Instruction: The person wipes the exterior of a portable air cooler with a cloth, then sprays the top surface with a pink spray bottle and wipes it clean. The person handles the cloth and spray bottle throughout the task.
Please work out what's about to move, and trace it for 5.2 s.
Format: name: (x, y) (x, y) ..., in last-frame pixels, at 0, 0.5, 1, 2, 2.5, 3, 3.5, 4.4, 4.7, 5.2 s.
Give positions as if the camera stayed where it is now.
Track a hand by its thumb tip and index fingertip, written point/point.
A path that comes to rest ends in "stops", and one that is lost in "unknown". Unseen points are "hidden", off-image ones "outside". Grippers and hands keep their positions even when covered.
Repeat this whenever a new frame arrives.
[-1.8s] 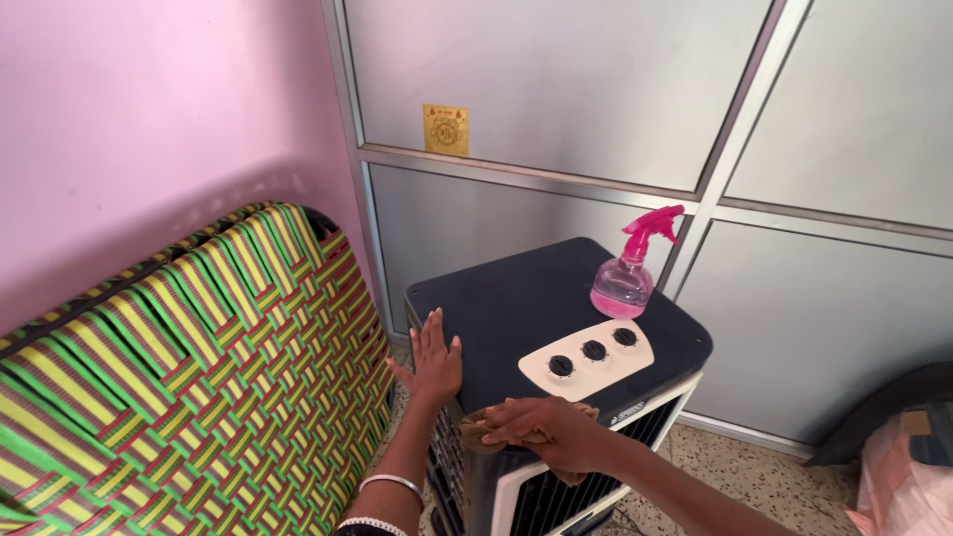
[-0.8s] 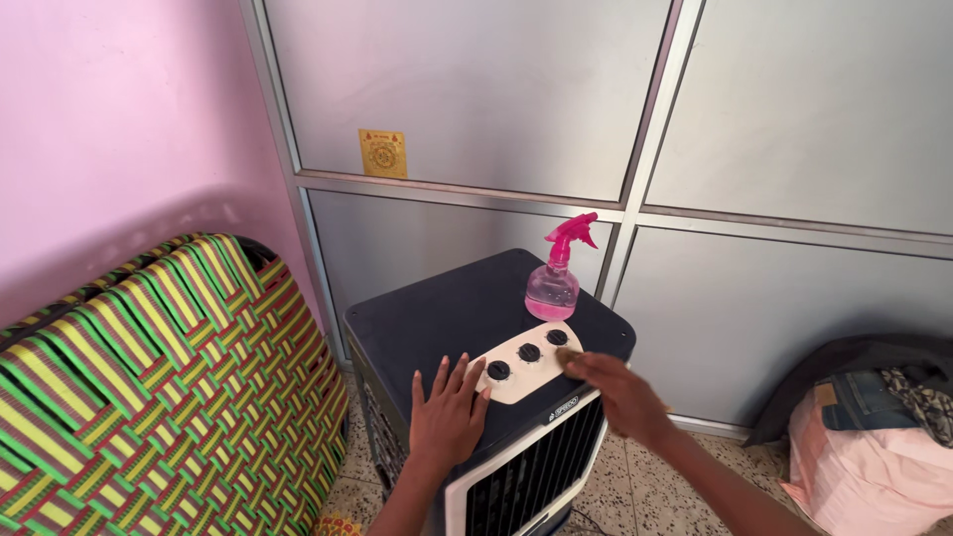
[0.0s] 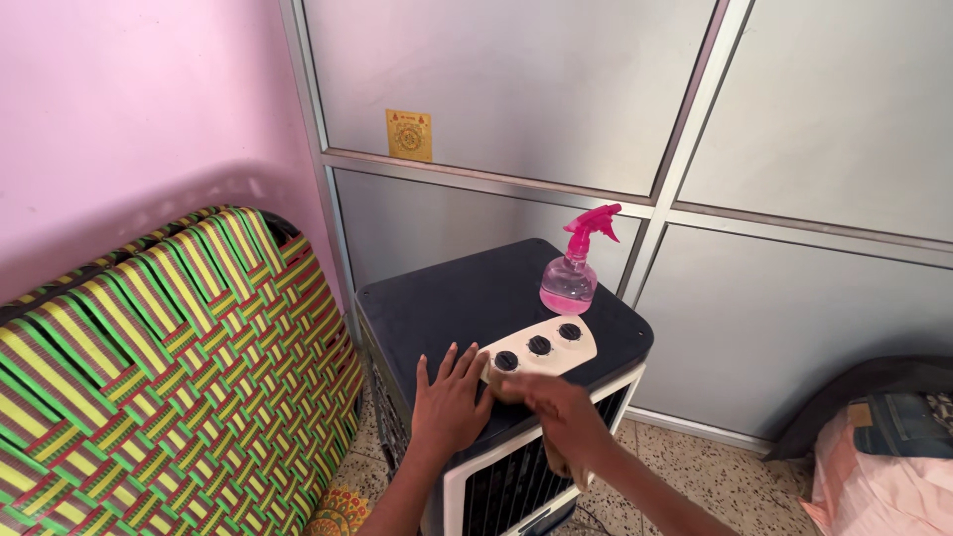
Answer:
brown cleaning cloth: (551, 432) (526, 420) (524, 381) (544, 445) (537, 431) (555, 430) (573, 410) (589, 355) (595, 360) (607, 410)
left hand: (490, 384)/(481, 349) (488, 380)/(474, 344) (477, 372)/(466, 338) (471, 372)/(462, 337) (473, 370)/(465, 333) (481, 373)/(475, 335) (496, 386)/(493, 347) stops
right hand: (536, 403)/(507, 381) (497, 370)/(496, 359) (534, 398)/(492, 371) (533, 387)/(520, 360) (501, 422)/(487, 398) (542, 420)/(504, 395) (552, 402)/(520, 369) (555, 336)/(533, 327) (570, 349)/(541, 337) (601, 391)/(562, 358)

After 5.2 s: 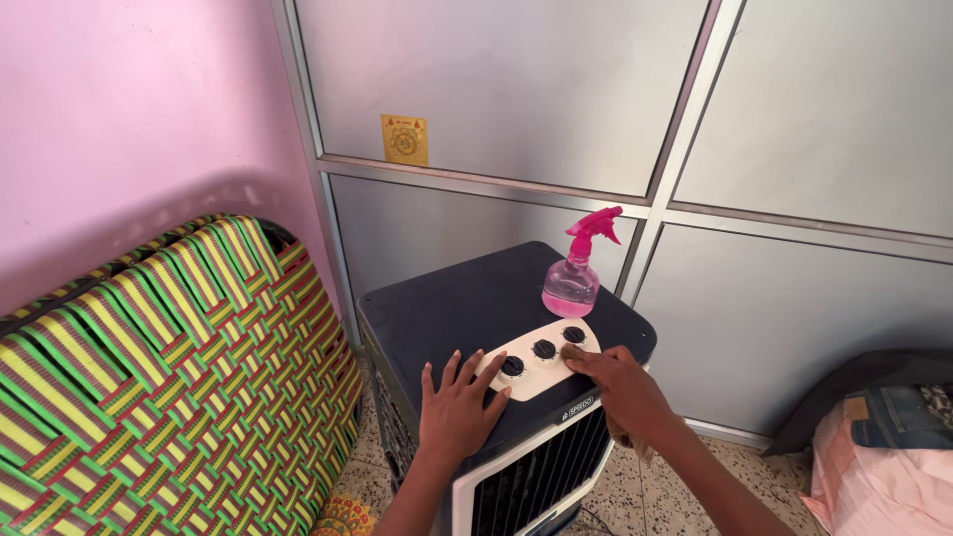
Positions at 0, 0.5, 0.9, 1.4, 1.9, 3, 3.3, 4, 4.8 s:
brown cleaning cloth: (616, 411) (635, 387) (616, 359) (593, 352) (577, 343) (605, 354) (616, 365) (605, 407) (581, 396)
right hand: (610, 391)/(570, 359) (619, 344)/(593, 336) (595, 324)/(570, 311) (557, 332)/(540, 327) (527, 348)/(517, 348) (582, 344)/(551, 326) (593, 366)/(558, 330) (582, 355)/(574, 327) (551, 340)/(546, 326)

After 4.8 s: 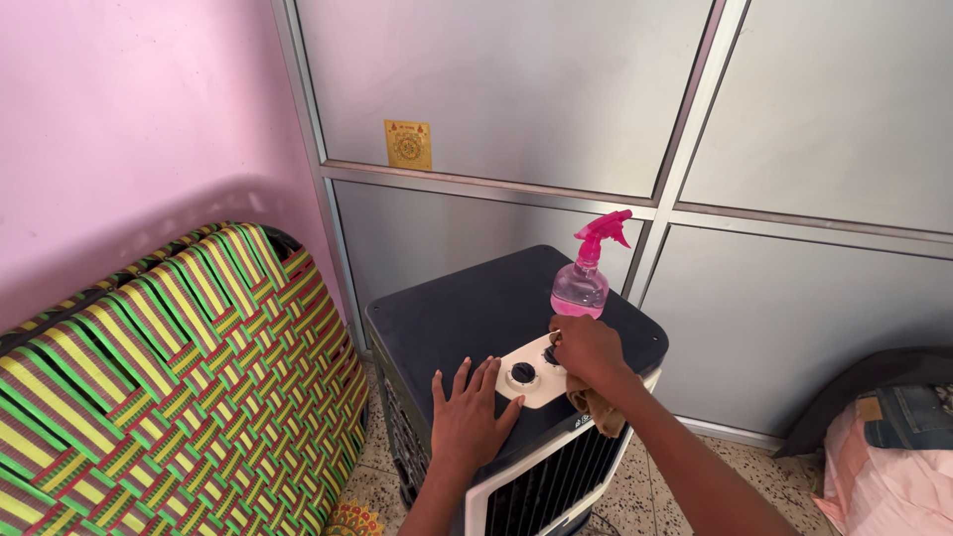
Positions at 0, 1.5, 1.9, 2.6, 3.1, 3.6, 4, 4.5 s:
brown cleaning cloth: (593, 402) (648, 374) (650, 399) (676, 392) (683, 396) (599, 441) (620, 427) (690, 413)
right hand: (560, 346)/(555, 331) (607, 335)/(592, 326) (620, 363)/(605, 347) (657, 367)/(622, 351) (662, 357)/(639, 340) (582, 425)/(549, 406) (605, 407)/(573, 388) (665, 353)/(655, 344)

